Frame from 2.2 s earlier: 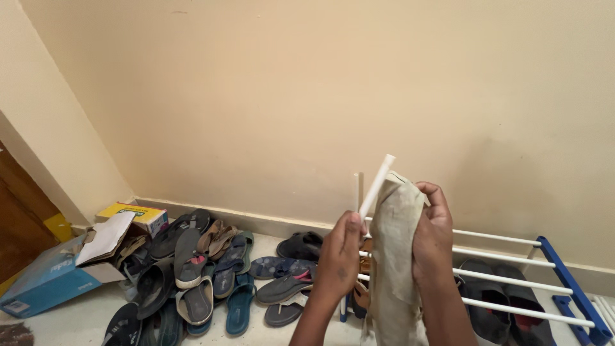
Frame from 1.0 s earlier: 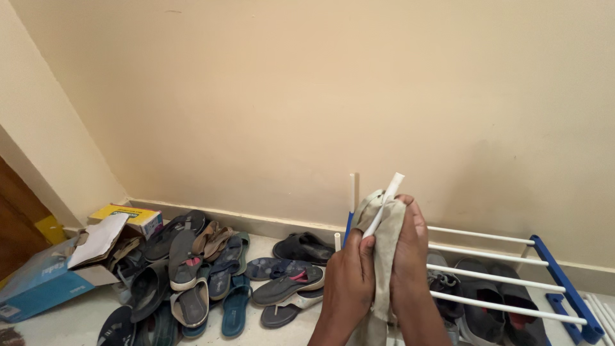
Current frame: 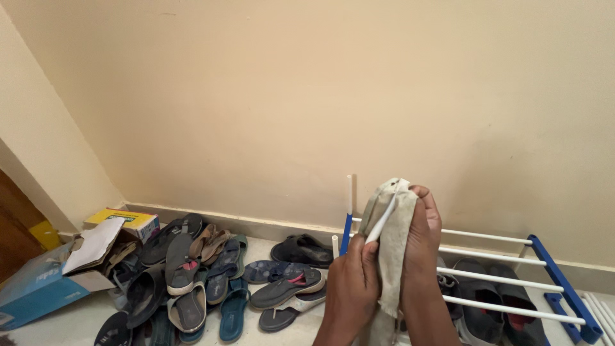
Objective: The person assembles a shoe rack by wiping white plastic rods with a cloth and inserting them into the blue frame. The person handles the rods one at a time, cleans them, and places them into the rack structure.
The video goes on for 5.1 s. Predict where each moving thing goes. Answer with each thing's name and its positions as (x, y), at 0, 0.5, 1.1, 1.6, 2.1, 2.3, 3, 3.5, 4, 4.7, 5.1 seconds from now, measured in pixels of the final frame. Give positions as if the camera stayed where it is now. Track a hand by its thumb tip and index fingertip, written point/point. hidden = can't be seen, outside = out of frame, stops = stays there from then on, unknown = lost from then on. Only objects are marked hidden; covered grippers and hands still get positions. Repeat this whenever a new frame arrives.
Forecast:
short white plastic rod: (380, 225) (383, 224) (384, 223) (382, 230) (394, 230) (395, 233) (376, 227) (381, 230) (372, 239) (374, 230) (379, 237)
grey-green cloth: (392, 255) (398, 253) (396, 256) (392, 261) (410, 254) (407, 260) (394, 265) (396, 255) (387, 256) (395, 257) (386, 259)
left hand: (372, 244)/(369, 246) (376, 243)/(372, 252) (379, 246)/(371, 244) (376, 250)/(369, 253) (377, 250)/(380, 274) (379, 252)/(383, 275) (369, 244)/(378, 266) (373, 249)/(375, 258) (371, 248)/(374, 252) (357, 245)/(360, 274) (363, 248)/(376, 271)
right hand: (417, 191)/(411, 193) (428, 194)/(413, 188) (431, 200)/(408, 190) (415, 210)/(408, 212) (439, 193)/(420, 188) (432, 204)/(418, 196) (405, 224)/(393, 217) (416, 199)/(397, 197) (407, 212)/(386, 221) (409, 209)/(403, 202) (400, 212)/(381, 200)

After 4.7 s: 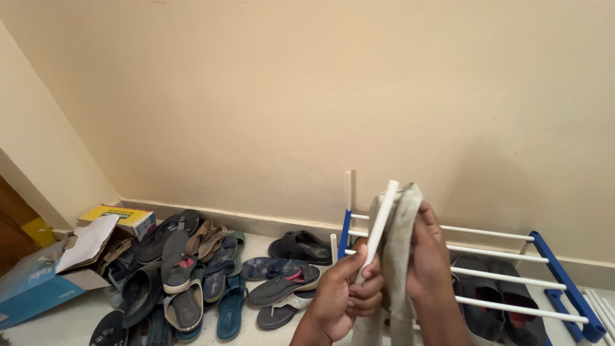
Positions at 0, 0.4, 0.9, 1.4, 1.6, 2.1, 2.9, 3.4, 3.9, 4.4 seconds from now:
short white plastic rod: (378, 231) (382, 238) (385, 241) (387, 246) (386, 246) (382, 249) (383, 245) (389, 263) (379, 255) hidden
grey-green cloth: (399, 258) (389, 260) (389, 251) (391, 252) (391, 245) (392, 245) (394, 246) (404, 251) (377, 238) (413, 251)
left hand: (359, 246)/(362, 276) (366, 249)/(379, 273) (380, 248)/(386, 255) (379, 255)/(386, 283) (381, 261)/(387, 256) (386, 251)/(376, 255) (384, 255)/(371, 255) (373, 258)/(370, 292) (385, 260)/(365, 239) (397, 257)/(387, 298)
right hand: (413, 208)/(407, 201) (405, 212)/(385, 198) (420, 196)/(393, 198) (415, 211)/(404, 196) (418, 200)/(397, 200) (428, 196)/(402, 200) (434, 195)/(403, 200) (421, 194)/(408, 210) (410, 203)/(392, 205) (436, 194)/(419, 210)

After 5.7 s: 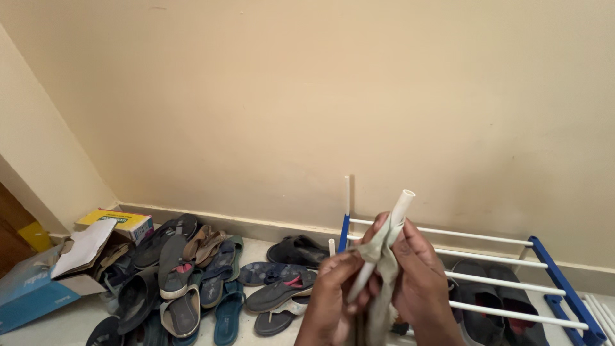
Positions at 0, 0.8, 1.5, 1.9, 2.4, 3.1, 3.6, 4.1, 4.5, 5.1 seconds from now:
short white plastic rod: (381, 245) (403, 228) (388, 200) (328, 221) (327, 227) (358, 236) (362, 234) (362, 242) (366, 242) (378, 243)
grey-green cloth: (384, 269) (387, 291) (336, 276) (348, 280) (343, 271) (330, 267) (321, 274) (319, 279) (316, 281) (322, 281)
left hand: (357, 250)/(369, 266) (381, 277)/(360, 291) (304, 244)/(314, 233) (339, 250)/(334, 234) (332, 240)/(334, 237) (315, 228)/(316, 218) (309, 229)/(305, 218) (304, 232)/(304, 223) (299, 237)/(301, 229) (303, 242)/(311, 240)
right hand: (400, 231)/(376, 224) (429, 208)/(396, 206) (431, 222)/(432, 217) (358, 255)/(361, 239) (364, 258)/(358, 265) (398, 262)/(397, 247) (411, 261)/(411, 251) (412, 265)/(414, 254) (417, 256)/(413, 248) (425, 254)/(420, 249)

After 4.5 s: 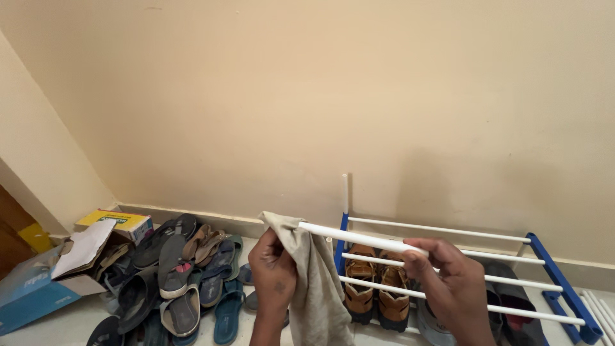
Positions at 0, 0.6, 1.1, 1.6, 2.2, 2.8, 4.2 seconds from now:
short white plastic rod: (363, 239) (376, 240) (403, 235) (408, 231) (413, 241) (416, 242) (397, 241)
grey-green cloth: (313, 279) (320, 278) (313, 277) (313, 277) (320, 281) (318, 278) (327, 283)
left hand: (296, 235)/(298, 227) (301, 240)/(309, 238) (282, 230)/(293, 227) (291, 236)/(298, 228) (304, 237)/(303, 226) (301, 242)/(304, 222) (323, 245)/(328, 237)
right hand: (414, 254)/(410, 246) (422, 251)/(417, 246) (455, 247)/(453, 236) (429, 231)/(414, 236) (423, 234)/(405, 236) (424, 234)/(406, 236) (396, 249)/(396, 229)

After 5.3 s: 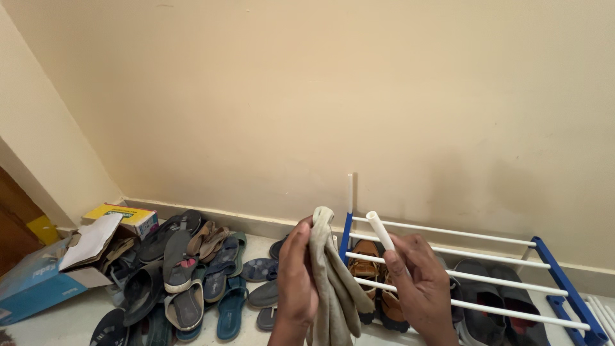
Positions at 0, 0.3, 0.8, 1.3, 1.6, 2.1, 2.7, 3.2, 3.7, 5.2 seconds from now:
short white plastic rod: (385, 240) (384, 249) (372, 249) (364, 249) (364, 250) (362, 252) (360, 251) (370, 257) (365, 252) (407, 229)
grey-green cloth: (332, 279) (348, 273) (348, 277) (353, 277) (356, 278) (353, 279) (351, 278) (325, 273) (330, 277) (329, 283)
left hand: (301, 228)/(321, 217) (341, 235)/(351, 229) (346, 235)/(343, 221) (338, 230)/(353, 230) (343, 237)/(354, 229) (335, 230)/(352, 233) (333, 227)/(347, 235) (297, 213)/(308, 216) (307, 220)/(306, 210) (308, 233)/(288, 212)
right hand: (389, 254)/(385, 234) (384, 255)/(382, 236) (376, 260)/(374, 234) (369, 261)/(369, 235) (369, 262)/(368, 239) (365, 265)/(365, 242) (363, 263)/(363, 242) (371, 270)/(367, 241) (388, 270)/(368, 250) (406, 230)/(416, 220)

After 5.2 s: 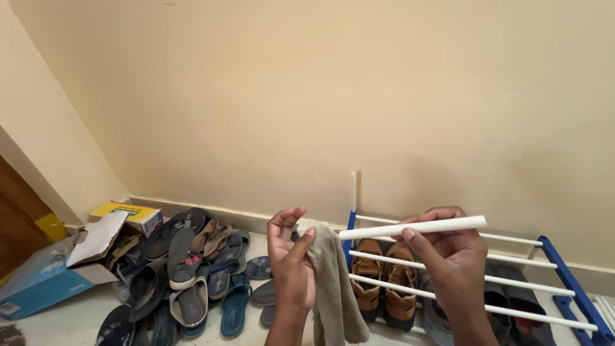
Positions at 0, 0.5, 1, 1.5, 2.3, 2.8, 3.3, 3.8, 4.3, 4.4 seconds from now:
short white plastic rod: (411, 229) (406, 236) (395, 245) (391, 235) (400, 234) (392, 228) (382, 231) (389, 231) (358, 231) (354, 234)
grey-green cloth: (332, 283) (338, 287) (333, 287) (342, 285) (338, 286) (317, 284) (342, 292) (338, 292) (326, 278) (330, 278)
left hand: (311, 233)/(290, 212) (334, 239)/(301, 209) (316, 243)/(299, 219) (325, 241)/(308, 225) (312, 253)/(293, 232) (290, 234)/(297, 228) (336, 247)/(344, 233) (326, 246)/(335, 235) (310, 235)/(318, 231) (313, 231)/(321, 225)
right hand: (410, 230)/(420, 220) (401, 243)/(406, 230) (394, 248)/(403, 243) (402, 224)/(401, 232) (422, 227)/(399, 235) (403, 219)/(389, 226) (379, 227)/(370, 226) (371, 239)/(365, 229) (367, 251)/(357, 243) (364, 253)/(356, 244)

